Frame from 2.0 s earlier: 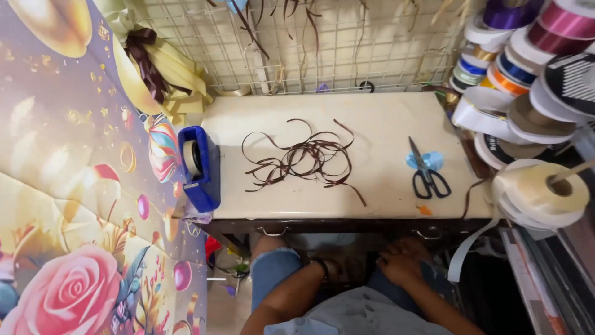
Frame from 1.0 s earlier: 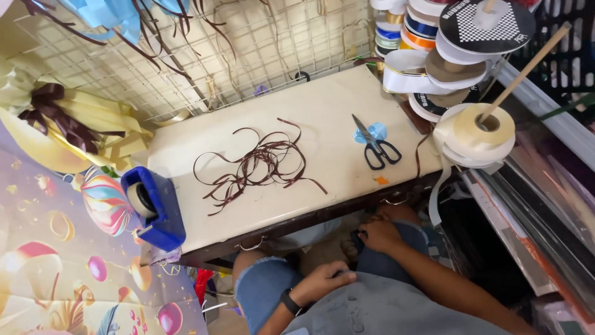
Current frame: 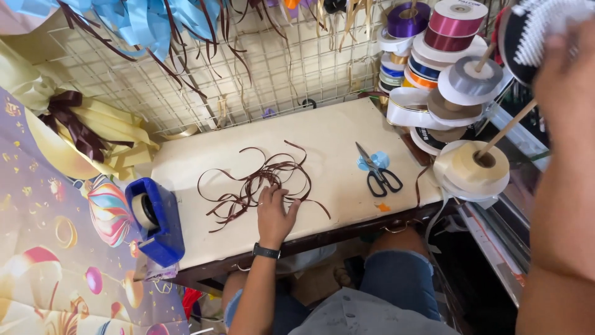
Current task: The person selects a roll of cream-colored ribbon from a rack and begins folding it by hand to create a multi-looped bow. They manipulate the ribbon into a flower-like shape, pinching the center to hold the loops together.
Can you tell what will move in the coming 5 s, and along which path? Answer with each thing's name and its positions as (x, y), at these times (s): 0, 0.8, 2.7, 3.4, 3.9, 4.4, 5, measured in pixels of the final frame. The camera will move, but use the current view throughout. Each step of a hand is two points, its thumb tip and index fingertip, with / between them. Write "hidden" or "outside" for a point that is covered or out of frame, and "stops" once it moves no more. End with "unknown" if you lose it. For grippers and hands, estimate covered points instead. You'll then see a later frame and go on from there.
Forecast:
small silver-grey ribbon roll: (475, 74) (475, 74) (308, 208) (310, 207) (310, 207) (310, 208) (302, 197)
white and brown cardboard spool: (460, 98) (460, 98) (492, 184) hidden hidden hidden hidden
spool of wide white gold-edged ribbon: (428, 114) (428, 114) (428, 114) (428, 114) (456, 105) (433, 141) (408, 181)
left hand: (297, 202)/(286, 194) (295, 203)/(284, 194) (305, 208)/(300, 192) (307, 208)/(301, 192) (307, 207)/(302, 192) (308, 208)/(303, 192) (310, 199)/(295, 184)
right hand: (547, 49)/(554, 48) (461, 129)/(474, 104) (561, 159)/(528, 183) (451, 136)/(453, 128) (467, 106)/(470, 102) unknown

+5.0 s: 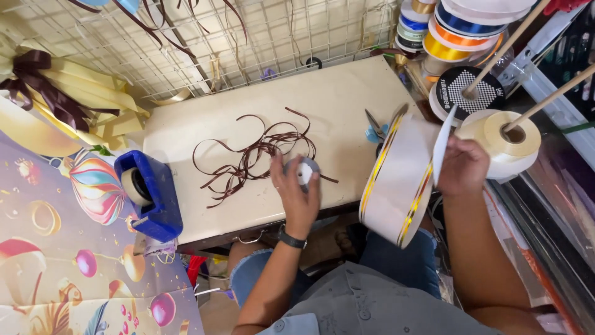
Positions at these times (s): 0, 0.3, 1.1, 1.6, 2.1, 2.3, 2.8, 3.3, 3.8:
spool of wide white gold-edged ribbon: (420, 149) (374, 190) (295, 162) (288, 155) (334, 198) (352, 223) (331, 182) (368, 202) (370, 193)
left hand: (314, 173)/(298, 156) (338, 194)/(352, 178) (270, 172)/(284, 157) (292, 169)/(274, 165) (333, 216)/(314, 185) (336, 231)/(331, 212) (322, 201)/(315, 199) (354, 221)/(350, 207) (349, 219)/(322, 170)
right hand: (459, 144)/(452, 139) (416, 168)/(407, 172) (351, 227)/(354, 219) (390, 275)/(376, 273) unknown

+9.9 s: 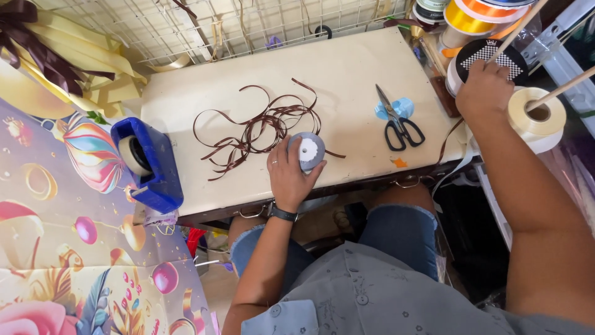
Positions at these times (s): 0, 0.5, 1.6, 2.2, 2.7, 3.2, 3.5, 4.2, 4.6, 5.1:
cream ribbon spool with black patterned label: (486, 67) (479, 70) (487, 65) (482, 66) (482, 66) (480, 69) (476, 66) (484, 50) (489, 48) (486, 61)
right hand: (471, 90)/(483, 64) (480, 57)/(494, 67) (449, 73)/(481, 67) (445, 79)/(480, 77) (447, 102)/(491, 98) (493, 59)/(483, 33) (465, 84)/(455, 47) (451, 85)/(472, 40) (476, 82)/(477, 41) (456, 98)/(475, 70)

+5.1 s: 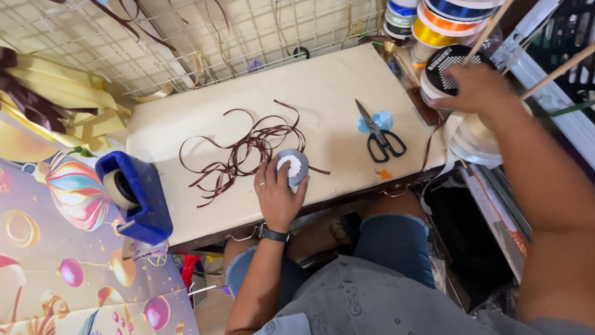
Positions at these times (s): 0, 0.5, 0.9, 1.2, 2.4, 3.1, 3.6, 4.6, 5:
right hand: (433, 108)/(448, 81) (474, 69)/(451, 56) (436, 88)/(436, 87) (428, 89)/(431, 86) (440, 91)/(430, 95) (438, 95)/(438, 97) (437, 91)/(436, 92) (436, 91)/(426, 92) (438, 92)/(432, 88)

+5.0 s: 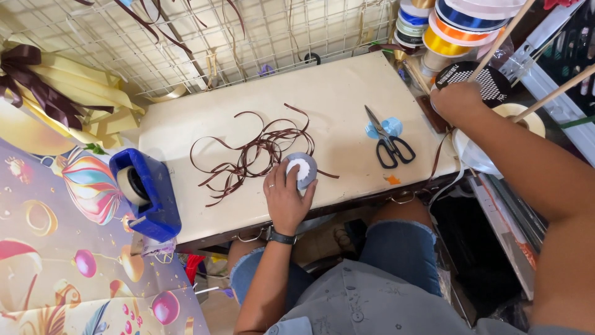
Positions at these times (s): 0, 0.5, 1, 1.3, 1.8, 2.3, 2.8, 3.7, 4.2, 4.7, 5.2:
cream ribbon spool with black patterned label: (470, 87) (467, 89) (467, 89) (467, 89) (457, 88) (456, 85) (462, 85) (463, 84) (463, 83) (457, 82) (462, 81)
left hand: (316, 181)/(298, 166) (314, 180)/(299, 168) (316, 184)/(299, 168) (335, 176)/(321, 160) (434, 127)/(427, 111) (457, 104)/(438, 91) (451, 106)/(444, 101) (450, 108)/(439, 95) (443, 100)/(445, 102) (439, 106)/(434, 105) (434, 116)/(437, 115)
right hand: (448, 103)/(443, 98) (447, 127)/(449, 131) (419, 182)/(417, 175) (434, 162)/(431, 151) (460, 89)/(467, 92) (456, 88)/(466, 95) (461, 86)/(463, 91) (459, 88)/(460, 86) (458, 87)/(460, 82) (459, 83)/(465, 88) (461, 84)/(467, 86)

